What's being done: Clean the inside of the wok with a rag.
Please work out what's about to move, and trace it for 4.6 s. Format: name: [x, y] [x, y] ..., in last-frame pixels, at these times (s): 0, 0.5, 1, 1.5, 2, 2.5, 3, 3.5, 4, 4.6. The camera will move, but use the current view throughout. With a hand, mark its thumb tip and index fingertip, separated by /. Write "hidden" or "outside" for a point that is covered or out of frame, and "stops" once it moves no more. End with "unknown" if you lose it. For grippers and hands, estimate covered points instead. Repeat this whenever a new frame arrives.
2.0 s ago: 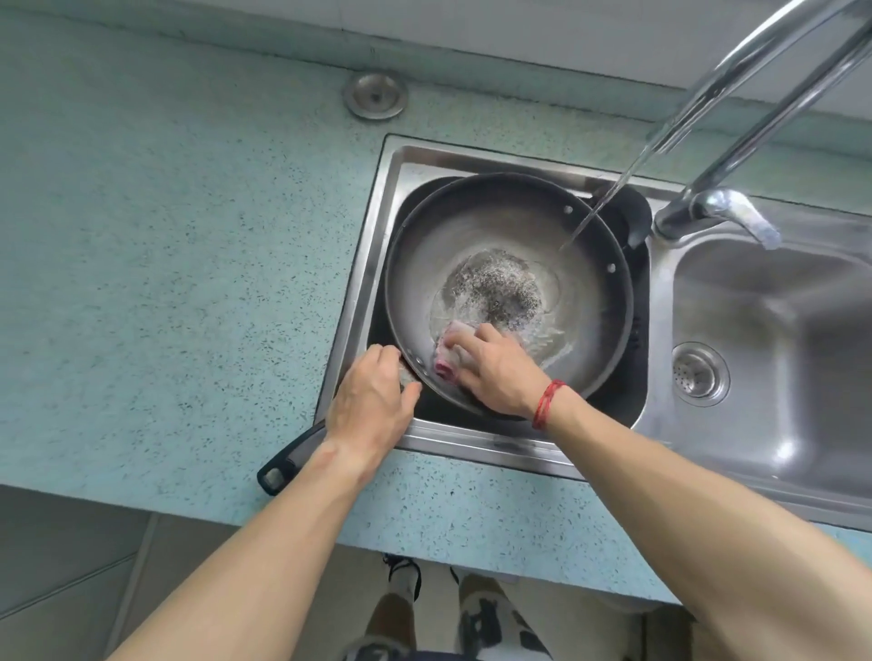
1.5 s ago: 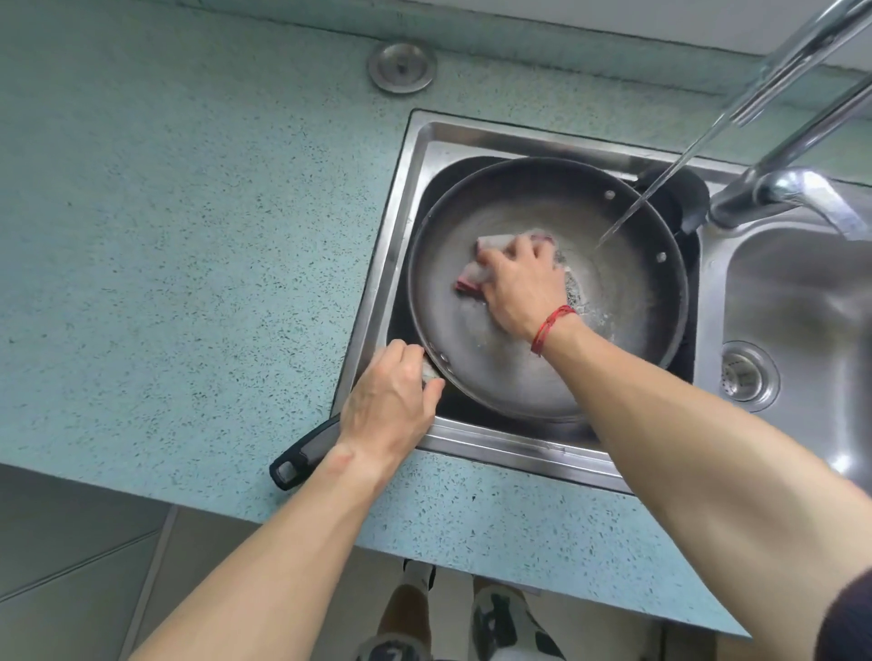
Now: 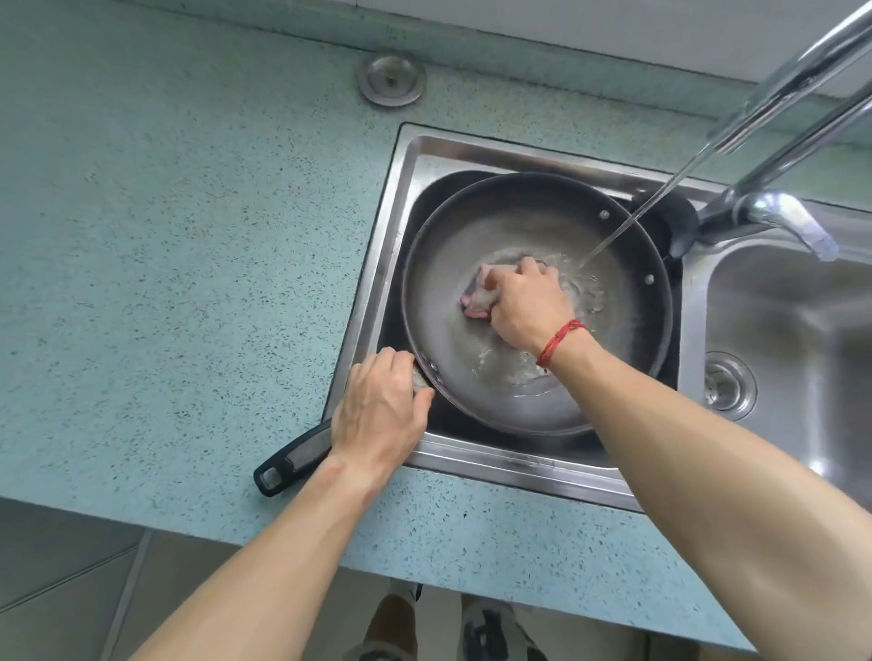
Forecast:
pink and white rag: [490, 292] [447, 364] [458, 224] [455, 377] [460, 226] [423, 292] [422, 287] [429, 265] [528, 407] [430, 352]
right hand: [501, 303]/[490, 287] [439, 369]/[438, 356] [454, 230]/[459, 219] [444, 376]/[438, 364] [453, 215]/[464, 208] [405, 275]/[412, 274] [407, 288]/[416, 274] [415, 245]/[421, 251] [518, 414]/[529, 417] [418, 350]/[428, 353]

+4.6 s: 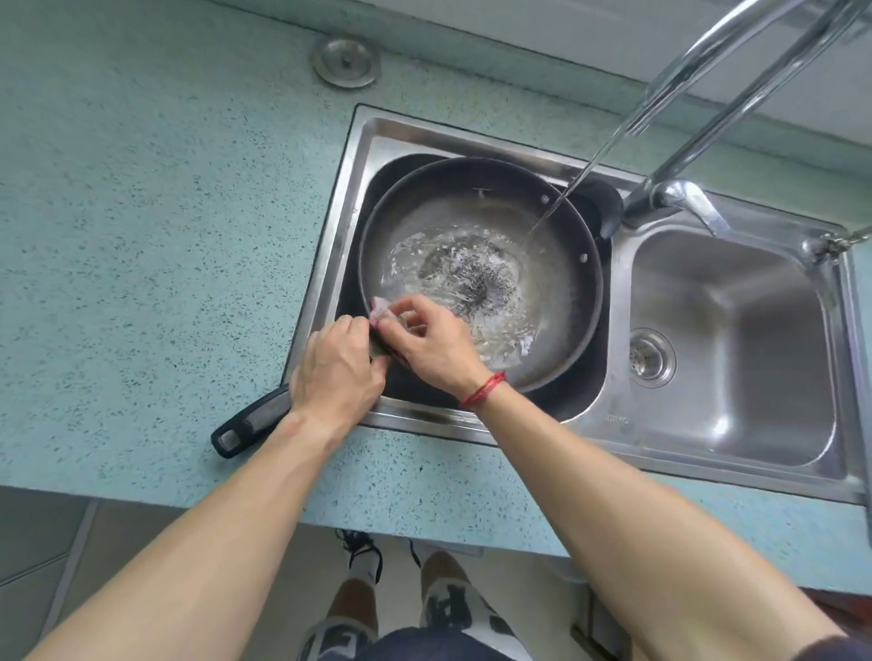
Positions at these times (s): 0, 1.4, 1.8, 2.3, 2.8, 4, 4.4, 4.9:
pink and white rag: [387, 319] [462, 368] [550, 306] [381, 293] [467, 182] [483, 178] [407, 232] [442, 307]
right hand: [375, 317]/[385, 321] [438, 366]/[463, 379] [548, 339]/[548, 327] [378, 305]/[377, 294] [456, 193]/[457, 184] [490, 190]/[484, 173] [396, 246]/[396, 241] [446, 324]/[448, 328]

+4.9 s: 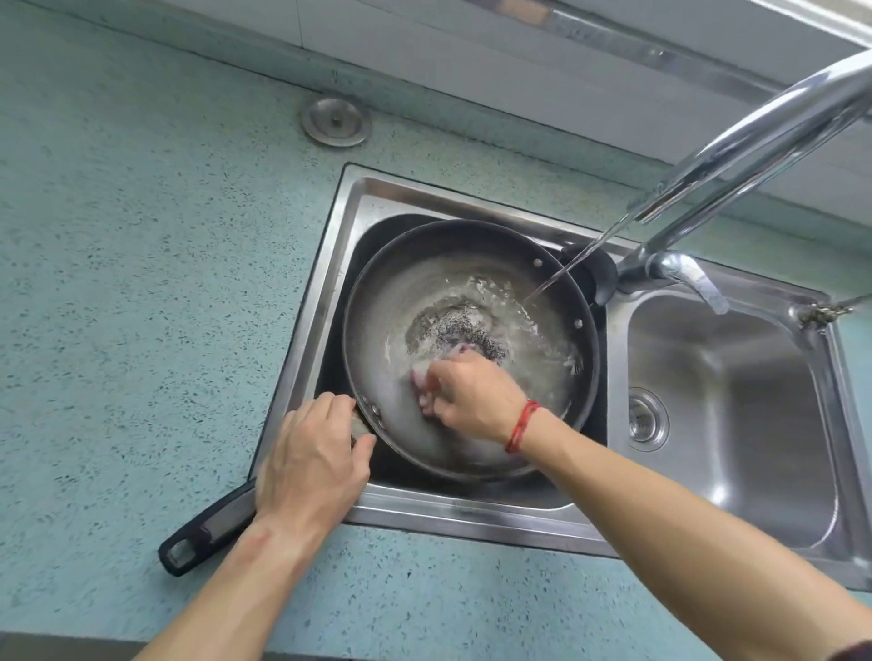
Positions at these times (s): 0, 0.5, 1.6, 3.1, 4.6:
pink and white rag: [432, 377] [471, 301] [507, 425] [544, 309] [369, 358]
right hand: [436, 396]/[438, 400] [456, 325]/[467, 307] [497, 438]/[512, 430] [556, 330]/[559, 324] [368, 368]/[361, 363]

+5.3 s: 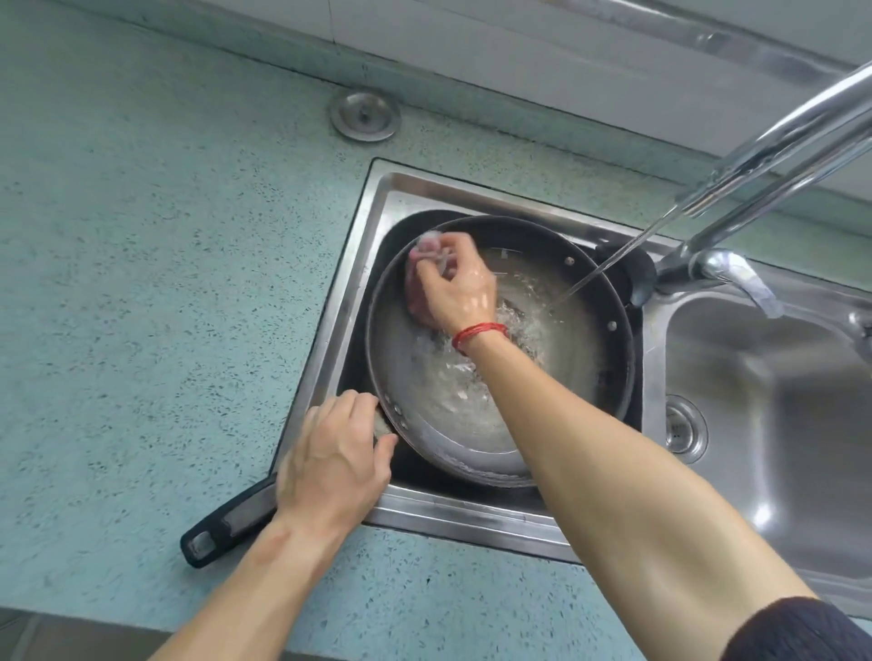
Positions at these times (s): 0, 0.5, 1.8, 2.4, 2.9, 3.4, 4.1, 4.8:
pink and white rag: [428, 270] [429, 428] [574, 314] [445, 434] [539, 423] [563, 323] [404, 392] [402, 300]
right hand: [423, 256]/[427, 245] [437, 433]/[424, 437] [573, 339]/[570, 329] [433, 445]/[441, 432] [530, 428]/[544, 423] [569, 349]/[562, 341] [388, 386]/[397, 366] [400, 295]/[403, 285]

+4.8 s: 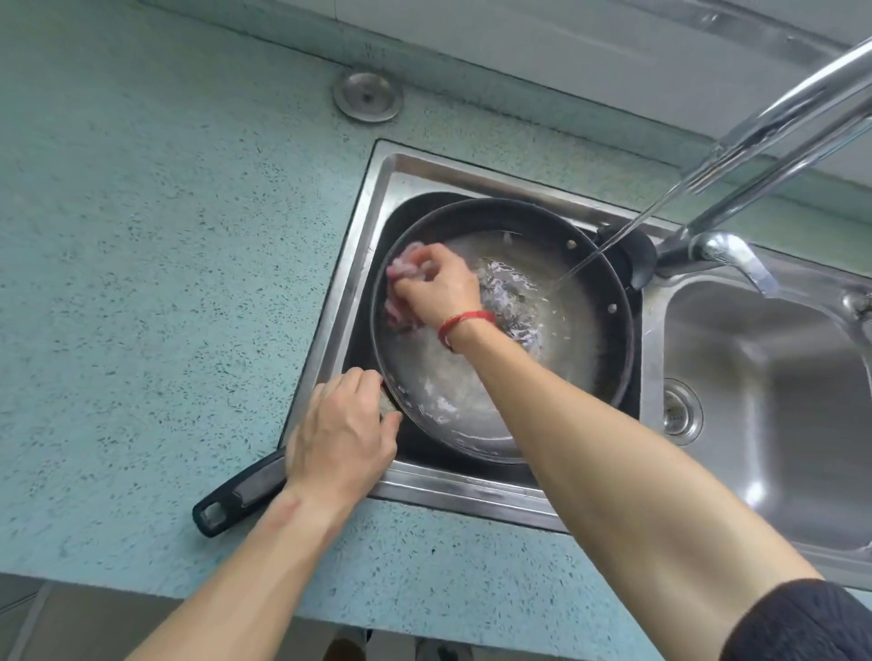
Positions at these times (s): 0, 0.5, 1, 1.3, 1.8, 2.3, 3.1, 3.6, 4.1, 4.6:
pink and white rag: [406, 281] [428, 265] [406, 318] [463, 402] [526, 322] [487, 274] [505, 290] [413, 331] [516, 347] [503, 274]
right hand: [404, 276]/[407, 265] [439, 284]/[423, 274] [411, 331]/[398, 320] [466, 407]/[462, 413] [535, 330]/[520, 332] [491, 280]/[472, 276] [516, 287]/[494, 292] [415, 346]/[410, 337] [527, 357]/[512, 357] [502, 284]/[493, 271]

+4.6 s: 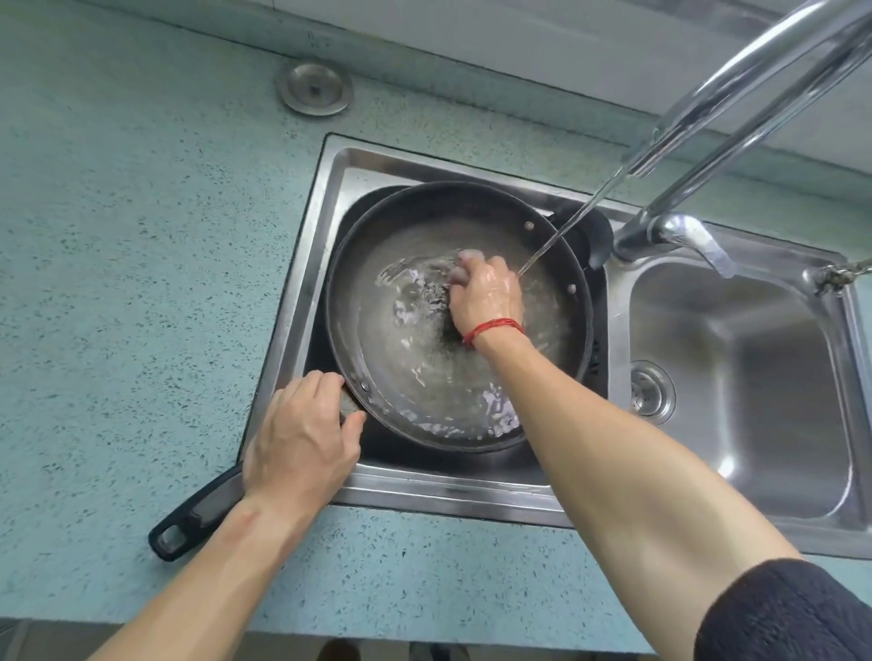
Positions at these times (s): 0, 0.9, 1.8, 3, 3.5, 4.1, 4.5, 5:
pink and white rag: [467, 267] [479, 351] [500, 330] [472, 331] [384, 379] [351, 298] [346, 307] [437, 198]
right hand: [466, 277]/[457, 264] [490, 371]/[468, 356] [637, 316]/[709, 258] [481, 340]/[474, 335] [389, 381]/[383, 368] [331, 296]/[340, 286] [339, 310]/[345, 290] [438, 204]/[438, 192]

